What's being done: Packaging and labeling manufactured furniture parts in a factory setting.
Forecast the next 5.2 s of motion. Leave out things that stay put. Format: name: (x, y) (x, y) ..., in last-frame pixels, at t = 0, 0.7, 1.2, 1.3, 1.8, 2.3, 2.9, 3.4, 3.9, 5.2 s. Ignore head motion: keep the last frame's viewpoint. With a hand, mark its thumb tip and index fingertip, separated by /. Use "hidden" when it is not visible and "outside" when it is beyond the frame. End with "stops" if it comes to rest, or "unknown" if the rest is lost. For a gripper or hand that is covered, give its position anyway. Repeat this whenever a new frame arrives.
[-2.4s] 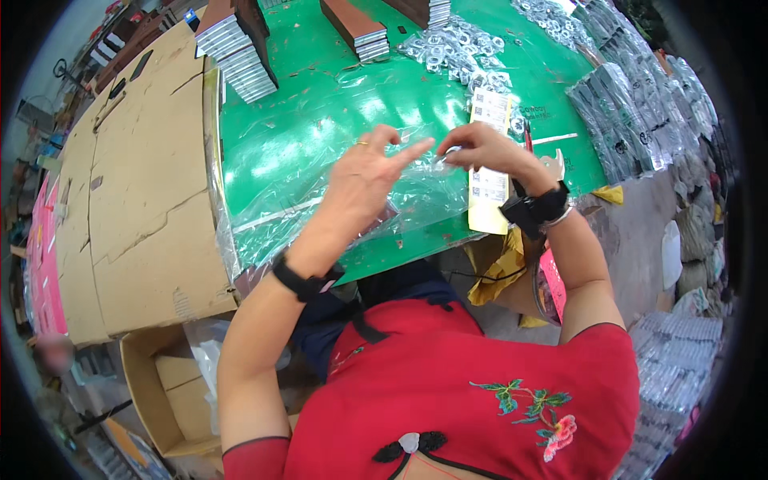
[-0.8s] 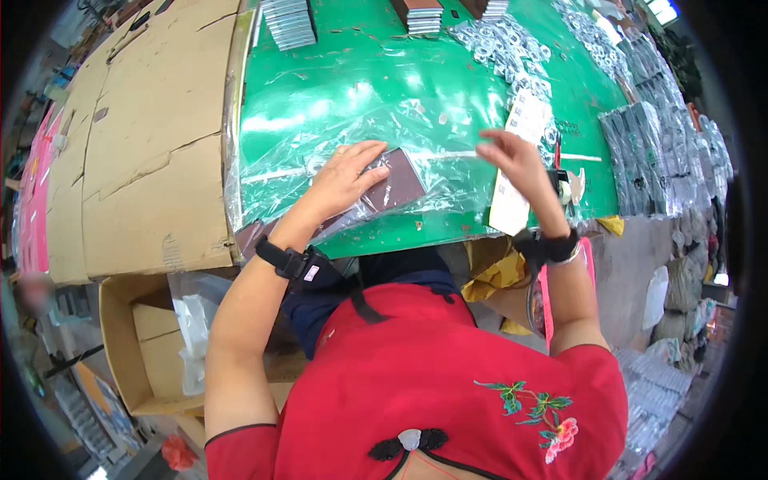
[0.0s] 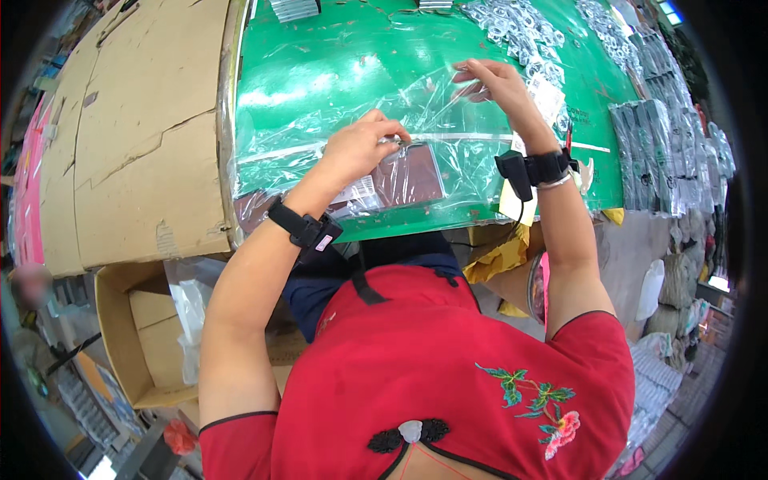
brown wood-grain panels: (348, 193) (344, 196) (325, 197) (323, 193) (330, 190) (339, 191) (343, 189) (329, 187) (347, 189) (335, 194)
clear plastic bag: (358, 162) (355, 168) (333, 167) (337, 165) (340, 159) (328, 167) (329, 155) (347, 153) (361, 160) (347, 161)
left hand: (395, 149)/(409, 134) (381, 135)/(403, 110) (396, 145)/(398, 129) (397, 148)/(393, 136) (400, 146)/(395, 138) (409, 148)/(408, 134) (418, 156)/(416, 138) (405, 151)/(406, 132) (397, 137)/(395, 121) (435, 137)/(439, 124)
right hand: (469, 58)/(456, 64) (415, 220)/(387, 143) (423, 207)/(396, 144) (425, 210)/(401, 140) (421, 131)/(410, 90) (244, 134)/(267, 125) (253, 75)/(271, 69) (459, 130)/(456, 83) (472, 131)/(472, 124) (454, 144)/(454, 144)

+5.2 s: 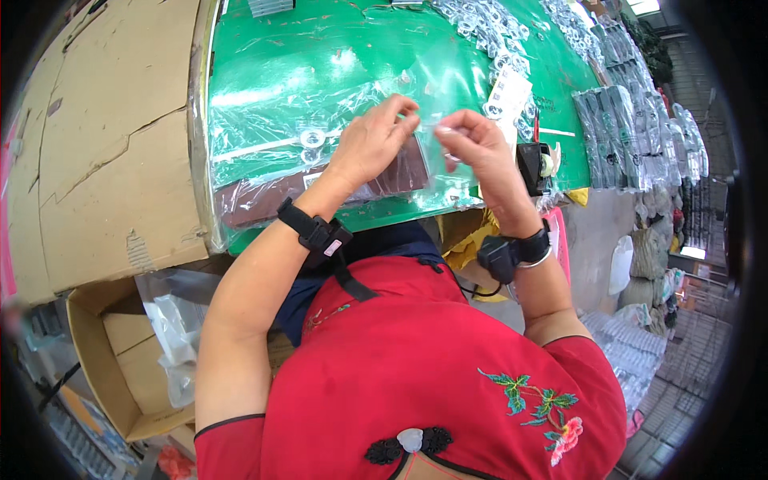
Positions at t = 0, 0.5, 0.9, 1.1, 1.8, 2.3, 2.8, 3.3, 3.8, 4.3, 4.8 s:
brown wood-grain panels: (314, 188) (306, 192) (287, 193) (296, 189) (312, 193) (311, 189) stops
clear plastic bag: (326, 154) (305, 151) (304, 150) (313, 144) (311, 159) (311, 153) (314, 173) (314, 174) (313, 173) (315, 178) (308, 178)
left hand: (414, 126)/(416, 114) (328, 77)/(340, 55) (374, 167)/(374, 158) (372, 172)/(369, 163) (363, 186)/(365, 175) (357, 178)/(362, 169) (343, 170)/(345, 162) (385, 184)/(399, 135) (369, 175)/(381, 144) (358, 173)/(369, 169) (359, 200)/(392, 138)
right hand: (435, 131)/(435, 132) (355, 175)/(361, 156) (346, 241)/(333, 198) (417, 145)/(400, 124) (355, 85)/(368, 72) (367, 91)/(373, 98) (402, 185)/(405, 168) (397, 189)/(400, 170) (401, 172)/(397, 157) (398, 192)/(393, 173) (404, 185)/(398, 178)

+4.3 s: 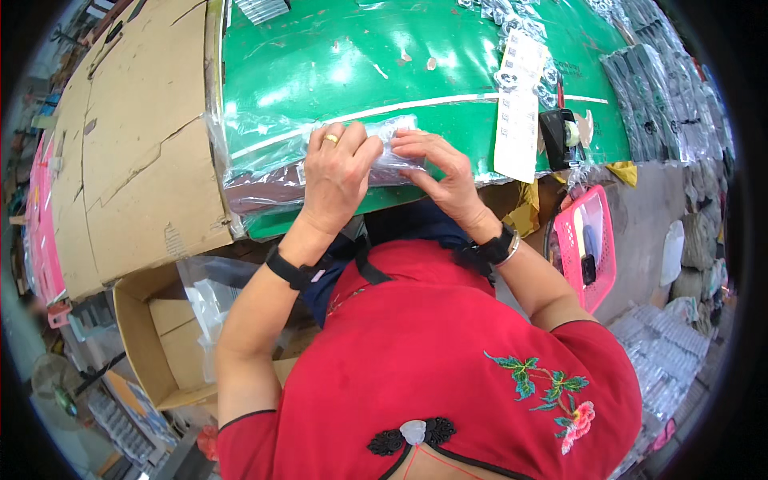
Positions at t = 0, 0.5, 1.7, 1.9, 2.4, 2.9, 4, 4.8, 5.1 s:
brown wood-grain panels: (328, 175) (323, 174) (335, 171) (333, 169) (331, 166) (331, 164) stops
clear plastic bag: (322, 164) (317, 165) (329, 164) (327, 162) (325, 160) (327, 158) (330, 150) stops
left hand: (365, 156)/(372, 152) (373, 183)/(391, 118) (397, 163)/(387, 128) (398, 148)/(382, 132) (389, 132)/(381, 128) (384, 125)/(385, 120) (382, 112)/(382, 113) stops
right hand: (408, 172)/(399, 153) (414, 165)/(404, 158) (413, 152)/(405, 131) (412, 146)/(403, 129) (411, 121)/(407, 125) (415, 123)/(410, 122) (406, 124)/(415, 75) (387, 135)/(385, 120) (386, 131)/(389, 123)

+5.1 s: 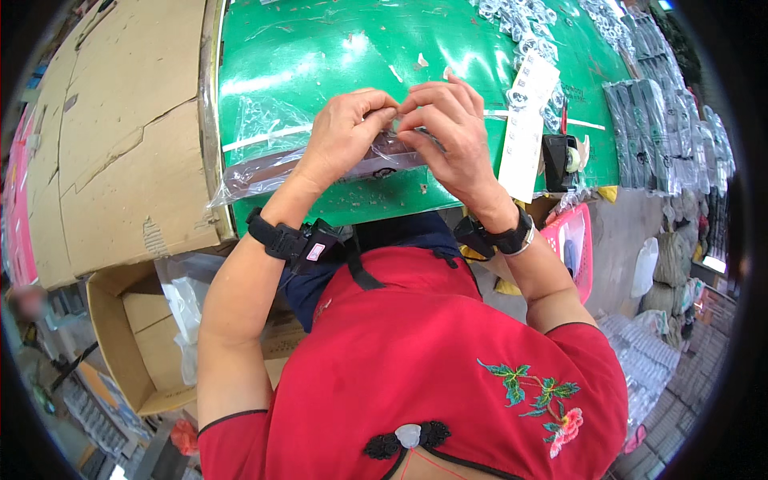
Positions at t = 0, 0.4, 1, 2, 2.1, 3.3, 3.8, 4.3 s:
brown wood-grain panels: (336, 161) (344, 155) (346, 155) (345, 148) (345, 149) (348, 165) (348, 173) (347, 177)
clear plastic bag: (332, 151) (342, 145) (345, 146) (344, 140) (343, 141) (342, 155) (344, 163) (343, 167)
left hand: (391, 112)/(394, 113) (386, 109)/(389, 114) (370, 108)/(373, 112) (360, 108)/(364, 112) (365, 108)/(369, 112) (401, 132)/(397, 131) (405, 180)/(420, 122) (390, 189)/(412, 147)
right hand: (400, 138)/(404, 130) (488, 165)/(483, 170) (552, 200)/(546, 197) (593, 179)/(590, 175) (582, 170)/(581, 164) (437, 149)/(441, 138) (434, 180)/(433, 146) (435, 183)/(430, 146)

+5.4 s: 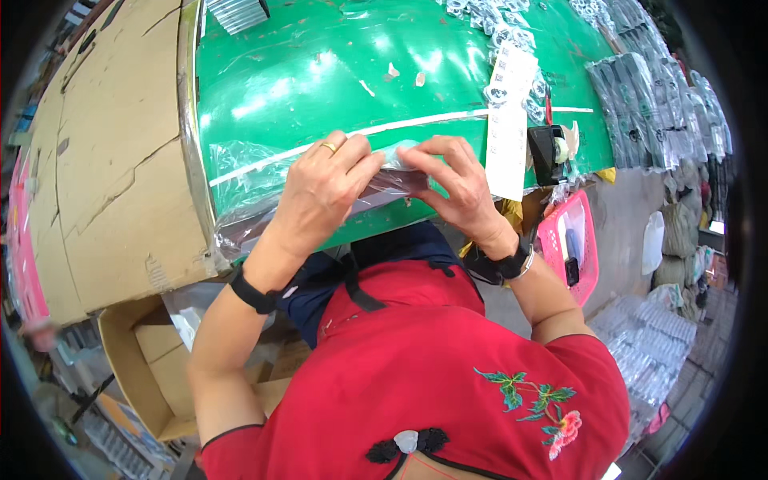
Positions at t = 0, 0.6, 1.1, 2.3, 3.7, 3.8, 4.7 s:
brown wood-grain panels: (326, 200) (321, 205) (331, 202) (349, 186) (342, 202) (341, 202) (336, 198)
clear plastic bag: (322, 192) (316, 197) (327, 194) (348, 178) (337, 195) stops
left hand: (365, 170)/(381, 156) (371, 206)/(386, 157) (377, 198)/(400, 161) (384, 176)/(400, 141) (407, 193)/(430, 175) (408, 192)/(431, 174) (404, 188)/(421, 150)
right hand: (420, 189)/(402, 154) (419, 189)/(399, 158) (542, 173)/(562, 154) (559, 195)/(560, 188) (440, 163)/(446, 157) (439, 162)/(452, 149) (456, 182)/(459, 160)

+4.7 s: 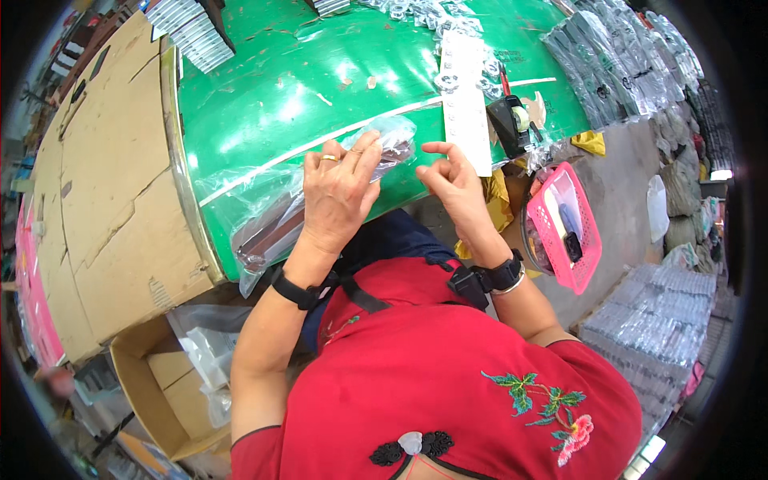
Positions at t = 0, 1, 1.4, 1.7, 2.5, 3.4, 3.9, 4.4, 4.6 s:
brown wood-grain panels: (306, 202) (305, 204) (315, 177) (314, 143) (274, 148) (285, 141) (278, 135) (298, 164) (294, 170)
clear plastic bag: (302, 196) (301, 199) (310, 171) (315, 135) (283, 148) (305, 147) (299, 138) (303, 171) (300, 176)
left hand: (370, 183)/(376, 144) (369, 182)/(376, 143) (380, 171)/(392, 139) (328, 207)/(359, 180) (274, 218)/(228, 158) (248, 262)/(196, 176) (256, 238)/(209, 168) (289, 224)/(259, 164) (287, 195)/(271, 175)
right hand: (417, 168)/(419, 148) (401, 163)/(415, 163) (425, 153)/(412, 118) (406, 222)/(391, 206) (322, 150)/(323, 127) (322, 124)/(287, 127) (340, 126)/(302, 130) (365, 174)/(346, 156) (376, 165)/(372, 144)

